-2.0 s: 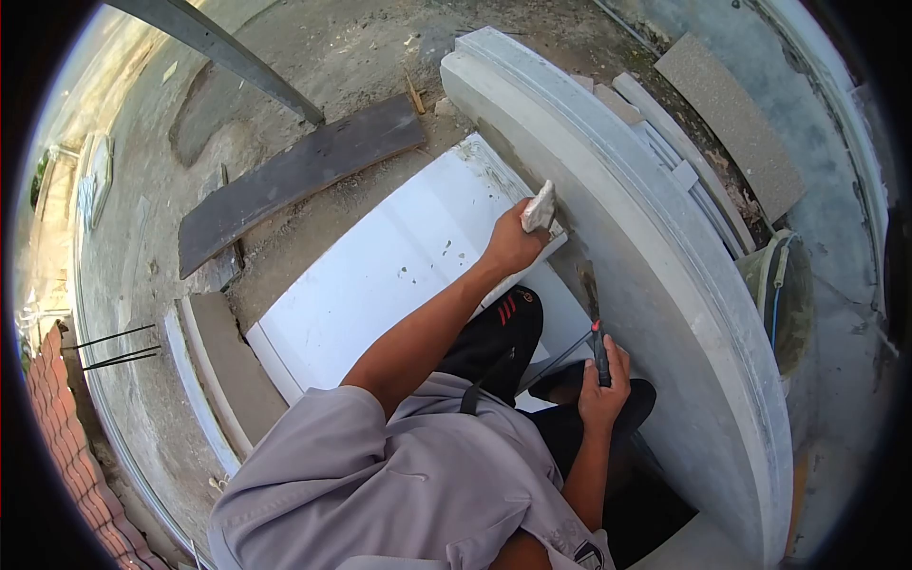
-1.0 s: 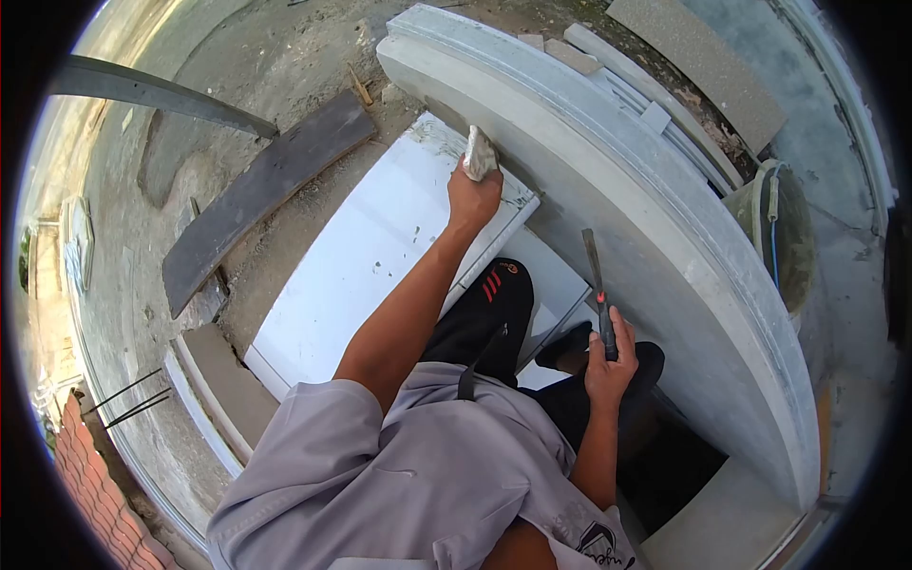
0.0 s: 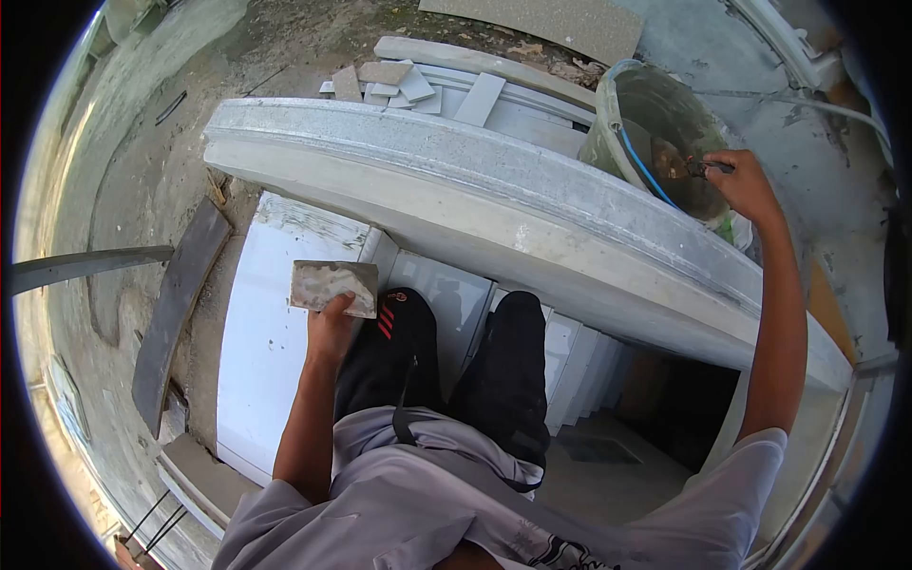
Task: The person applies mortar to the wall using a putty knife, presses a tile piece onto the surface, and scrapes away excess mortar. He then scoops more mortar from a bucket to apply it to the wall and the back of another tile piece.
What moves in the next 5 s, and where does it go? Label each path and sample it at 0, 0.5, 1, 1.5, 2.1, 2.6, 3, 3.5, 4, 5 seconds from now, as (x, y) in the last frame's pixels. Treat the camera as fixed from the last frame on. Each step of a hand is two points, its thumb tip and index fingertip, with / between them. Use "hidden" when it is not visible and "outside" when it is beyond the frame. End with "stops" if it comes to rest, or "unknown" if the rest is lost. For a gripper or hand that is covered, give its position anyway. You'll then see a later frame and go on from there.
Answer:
putty knife with black and red handle: (690, 167) (671, 171) (699, 161) (719, 166) (355, 399) (502, 263) (700, 168) (677, 187) (681, 153) (240, 466)
mortar-stained pink and white rectangular piece: (333, 288) (331, 333) (366, 378) (347, 431) (354, 476) (377, 502) (432, 424) (484, 369) (448, 408) (381, 518)
left hand: (347, 294)/(344, 273) (345, 335)/(338, 322) (378, 380)/(375, 365) (352, 437)/(354, 420) (355, 482)/(363, 468) (377, 502)/(381, 491) (438, 435)/(429, 431) (488, 388)/(474, 376) (458, 416)/(448, 408) (387, 525)/(383, 517)
right hand: (712, 173)/(710, 159) (685, 170)/(677, 159) (726, 165)/(714, 163) (742, 185)/(724, 174) (402, 427)/(375, 397) (566, 288)/(516, 277) (722, 180)/(714, 174) (696, 190)/(685, 180) (704, 156)/(692, 162) (256, 472)/(251, 466)

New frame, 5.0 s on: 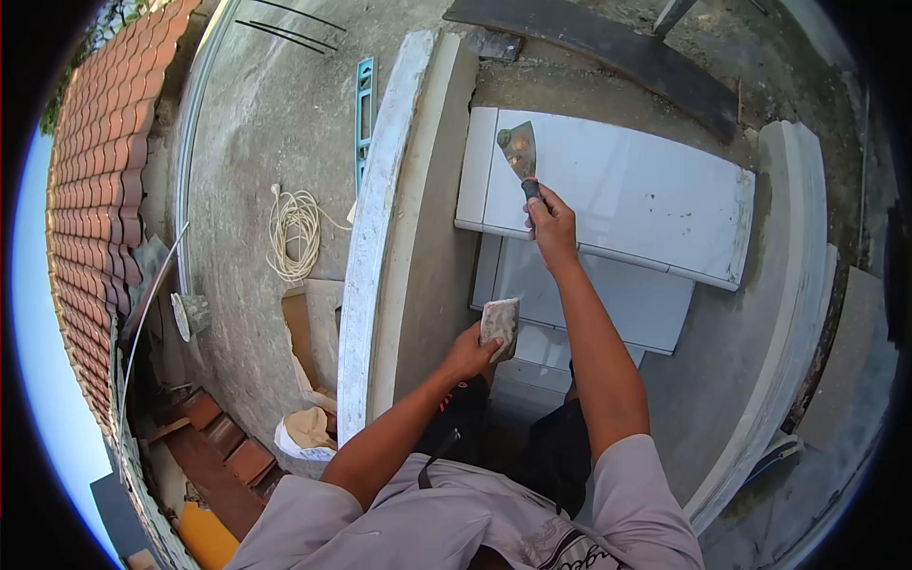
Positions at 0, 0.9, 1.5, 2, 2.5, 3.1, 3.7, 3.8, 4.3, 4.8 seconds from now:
putty knife with black and red handle: (526, 172) (479, 171) (501, 224) (781, 495) (735, 487) (759, 504) (543, 213) (500, 185) (482, 190) (470, 186)
mortar-stained pink and white rectangular piece: (500, 328) (488, 294) (482, 303) (550, 335) (630, 361) (639, 360) (515, 339) (498, 338) (487, 336) (475, 331)
left hand: (501, 340)/(496, 325) (491, 302)/(492, 298) (486, 309)/(486, 306) (555, 343)/(550, 334) (636, 369)/(625, 360) (642, 370)/(633, 362) (518, 349)/(513, 342) (499, 348)/(496, 342) (488, 343)/(487, 339) (477, 340)/(477, 337)
right hand: (532, 199)/(527, 184) (483, 196)/(488, 176) (506, 256)/(514, 233) (767, 506)/(769, 502) (734, 496)/(737, 487) (755, 513)/(753, 508) (550, 237)/(547, 217) (503, 213)/(505, 191) (482, 219)/(486, 195) (473, 212)/(476, 188)

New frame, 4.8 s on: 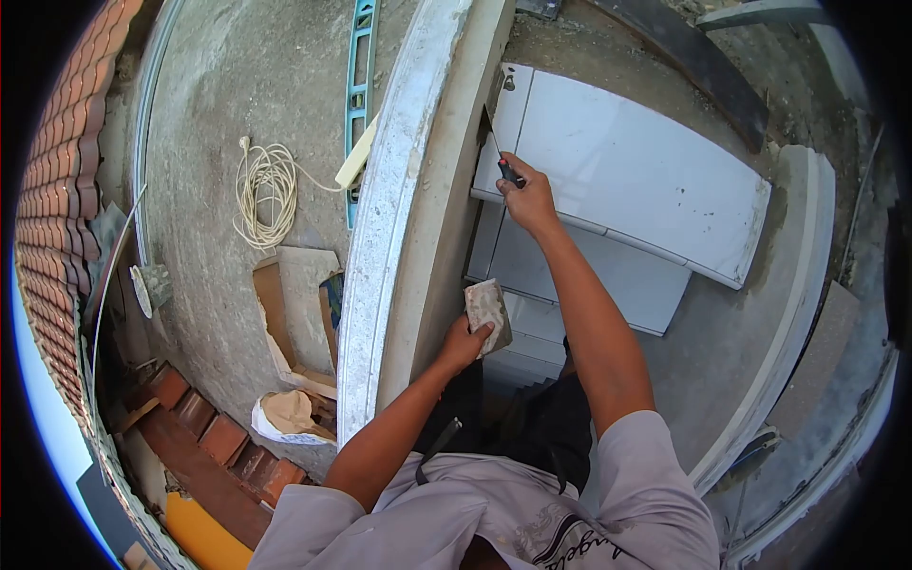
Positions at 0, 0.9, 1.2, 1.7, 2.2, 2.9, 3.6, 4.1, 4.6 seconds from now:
putty knife with black and red handle: (499, 154) (495, 133) (523, 89) (491, 202) (607, 330) (721, 461) (740, 485) (613, 297) (464, 233)
mortar-stained pink and white rectangular piece: (487, 315) (489, 311) (491, 311) (491, 320) (515, 343) (622, 372) (619, 367) (548, 358) (484, 347)
left hand: (492, 325)/(487, 320) (492, 320)/(489, 316) (494, 322)/(490, 317) (493, 327)/(490, 323) (521, 353)/(515, 347) (626, 381)/(617, 369) (623, 378)/(613, 367) (553, 371)/(543, 357) (490, 357)/(487, 347)
right hand: (501, 184)/(504, 157) (485, 147)/(494, 120) (523, 115)/(527, 88) (487, 233)/(495, 203) (607, 357)/(614, 329) (718, 476)/(720, 467) (738, 493)/(734, 490) (616, 321)/(612, 291) (457, 258)/(465, 230)

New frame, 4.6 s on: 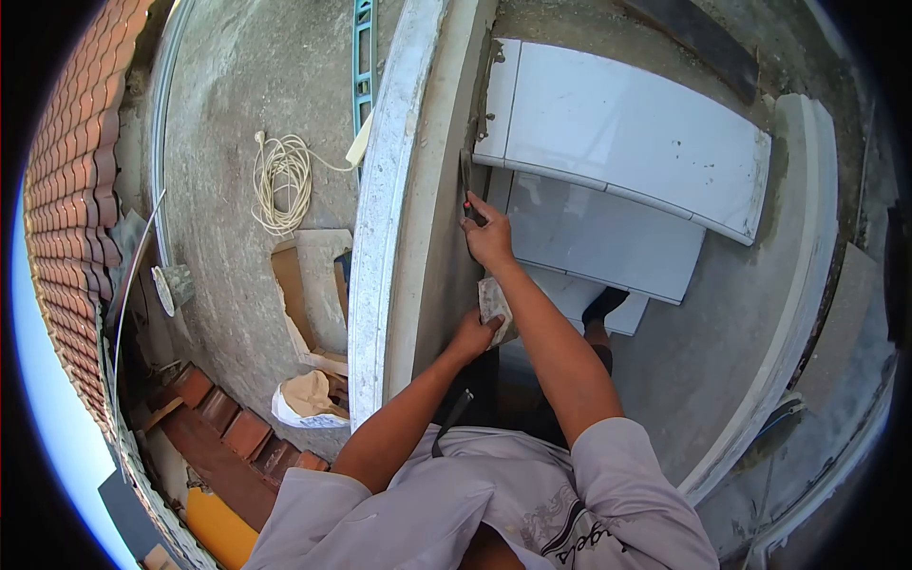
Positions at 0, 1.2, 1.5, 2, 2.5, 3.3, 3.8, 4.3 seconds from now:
putty knife with black and red handle: (467, 195) (484, 189) (509, 143) (515, 140) (525, 128) (489, 173) (496, 212) (757, 370)
mortar-stained pink and white rectangular piece: (494, 309) (496, 298) (496, 295) (493, 299) (498, 294) (501, 300) (507, 311) (569, 289)
left hand: (501, 318)/(498, 310) (501, 306)/(499, 302) (501, 305)/(496, 300) (496, 308)/(489, 303) (500, 305)/(494, 299) (503, 309)/(497, 303) (503, 320)/(499, 310) (571, 297)/(571, 293)
right hand: (462, 219)/(468, 193) (488, 211)/(488, 185) (533, 171)/(521, 145) (539, 152)/(519, 140) (546, 149)/(536, 133) (486, 199)/(491, 174) (492, 234)/(495, 209) (750, 394)/(756, 371)

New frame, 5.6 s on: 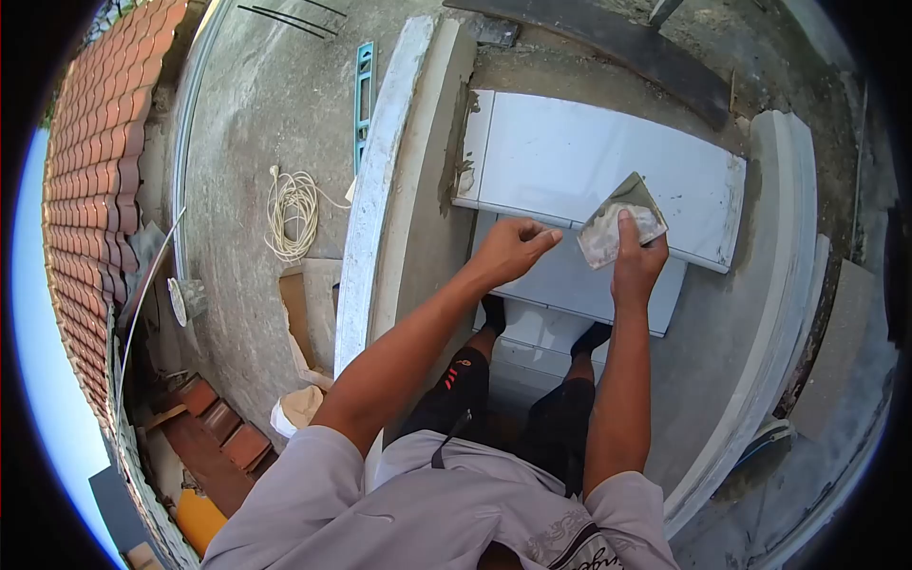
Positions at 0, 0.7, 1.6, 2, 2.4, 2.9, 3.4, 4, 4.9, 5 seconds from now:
mortar-stained pink and white rectangular piece: (621, 222) (491, 95) (482, 154) (476, 187) (472, 216) (447, 211) (483, 104) (449, 200) (485, 128) (481, 129)
left hand: (557, 237)/(544, 240) (414, 108)/(396, 85) stops
right hand: (627, 213)/(630, 203) (483, 93)/(476, 92) (467, 151)/(464, 150) (461, 183)/(459, 182) (466, 219)/(456, 209) (450, 227)/(452, 201) (478, 105)/(481, 84) (452, 213)/(441, 189) (501, 131)/(480, 108) (500, 125)/(476, 110)

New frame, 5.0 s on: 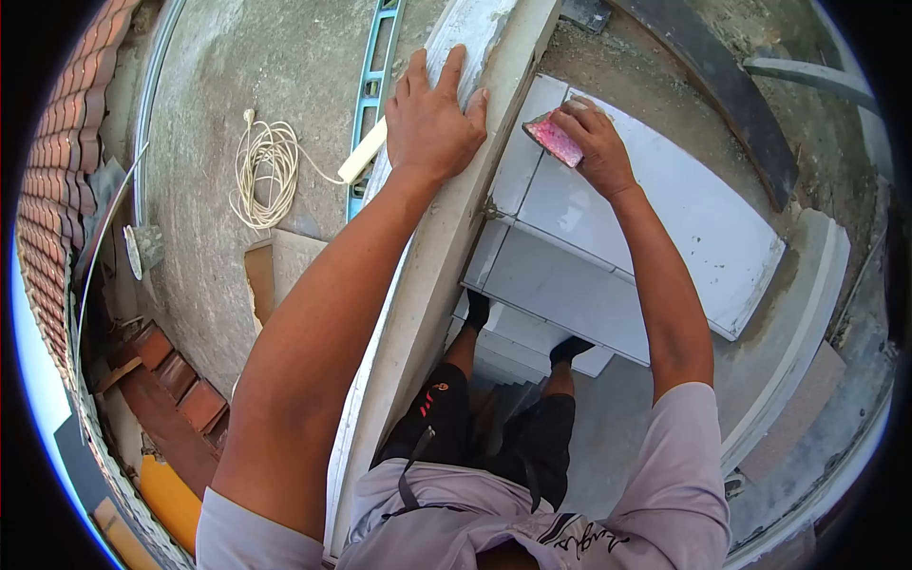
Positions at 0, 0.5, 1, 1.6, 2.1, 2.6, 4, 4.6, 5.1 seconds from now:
mortar-stained pink and white rectangular piece: (553, 138) (586, 102) (538, 133) (544, 90) (528, 120) (537, 91) (507, 217) (534, 220) (563, 125)
right hand: (576, 139)/(555, 113) (599, 125)/(595, 88) (567, 152)/(540, 125) (552, 116)/(544, 82) (552, 136)/(534, 103) (536, 121)/(537, 94) (515, 245)/(509, 211) (542, 238)/(529, 203) (583, 138)/(558, 109)

